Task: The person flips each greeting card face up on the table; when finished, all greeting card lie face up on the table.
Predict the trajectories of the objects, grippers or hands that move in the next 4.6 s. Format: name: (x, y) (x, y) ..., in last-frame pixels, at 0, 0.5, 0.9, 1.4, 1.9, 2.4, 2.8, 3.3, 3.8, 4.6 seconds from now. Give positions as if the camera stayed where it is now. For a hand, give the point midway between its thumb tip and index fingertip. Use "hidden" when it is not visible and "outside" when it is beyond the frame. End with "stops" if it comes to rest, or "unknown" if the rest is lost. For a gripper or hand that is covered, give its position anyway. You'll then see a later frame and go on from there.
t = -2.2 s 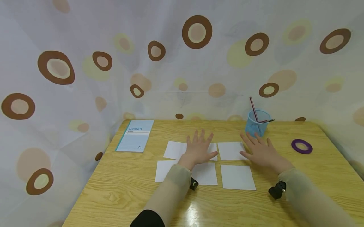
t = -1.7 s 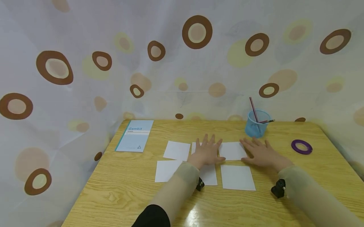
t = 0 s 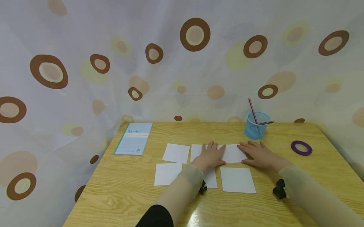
greeting card with pink carnations: (233, 153) (233, 153) (233, 153) (233, 153) (233, 153) (233, 152) (233, 151) (233, 149) (234, 145) (234, 138)
left hand: (229, 152) (229, 154) (229, 155) (228, 155) (229, 156) (229, 154) (229, 153) (230, 150) (228, 145) (226, 142)
right hand: (241, 152) (241, 152) (240, 152) (240, 153) (240, 152) (240, 152) (241, 150) (242, 148) (243, 142) (246, 135)

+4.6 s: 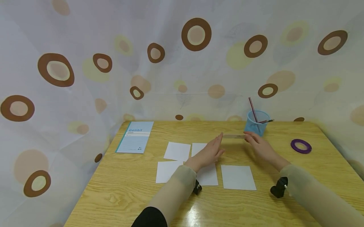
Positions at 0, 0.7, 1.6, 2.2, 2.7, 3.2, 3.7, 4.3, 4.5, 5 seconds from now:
greeting card with pink carnations: (234, 136) (234, 135) (231, 140) (231, 143) stops
left hand: (226, 140) (223, 137) (220, 136) (219, 137) (220, 138) (220, 138) (218, 136) (221, 136) (221, 137) (222, 140)
right hand: (247, 133) (248, 134) (246, 142) (246, 140) (245, 141) (246, 143) (242, 145) (240, 145) (240, 145) (243, 140)

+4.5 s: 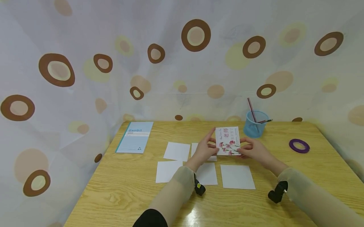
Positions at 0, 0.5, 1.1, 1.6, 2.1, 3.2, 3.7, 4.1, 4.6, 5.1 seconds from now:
left hand: (220, 137) (221, 140) (224, 142) (221, 141) (220, 138) (225, 141) stops
right hand: (239, 145) (242, 139) (246, 140) (248, 141) (247, 138) (247, 143) (248, 143) (246, 144) stops

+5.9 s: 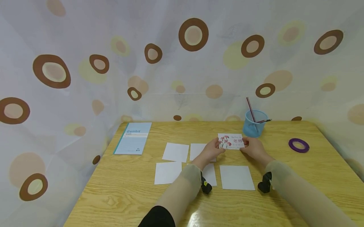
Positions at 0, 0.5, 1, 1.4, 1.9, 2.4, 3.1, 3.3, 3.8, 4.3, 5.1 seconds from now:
left hand: (224, 142) (217, 140) (204, 138) (194, 140) (193, 144) (193, 146) (192, 145) (192, 145) (195, 146) (196, 148) (195, 144)
right hand: (243, 143) (241, 141) (232, 140) unknown

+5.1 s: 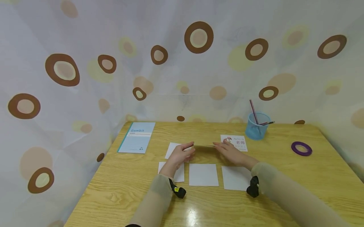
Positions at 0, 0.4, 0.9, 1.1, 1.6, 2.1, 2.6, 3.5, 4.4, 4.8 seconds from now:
right hand: (217, 143) (218, 138) (218, 136) (219, 136) (221, 136) (221, 134) (221, 138) (220, 145) (220, 141) (222, 142)

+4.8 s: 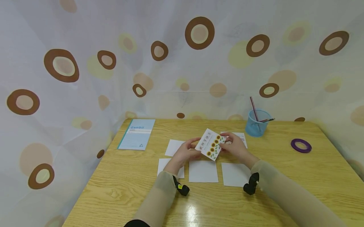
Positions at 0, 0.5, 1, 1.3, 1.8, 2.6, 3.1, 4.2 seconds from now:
greeting card with sunflowers: (210, 144) (211, 141) (210, 139) stops

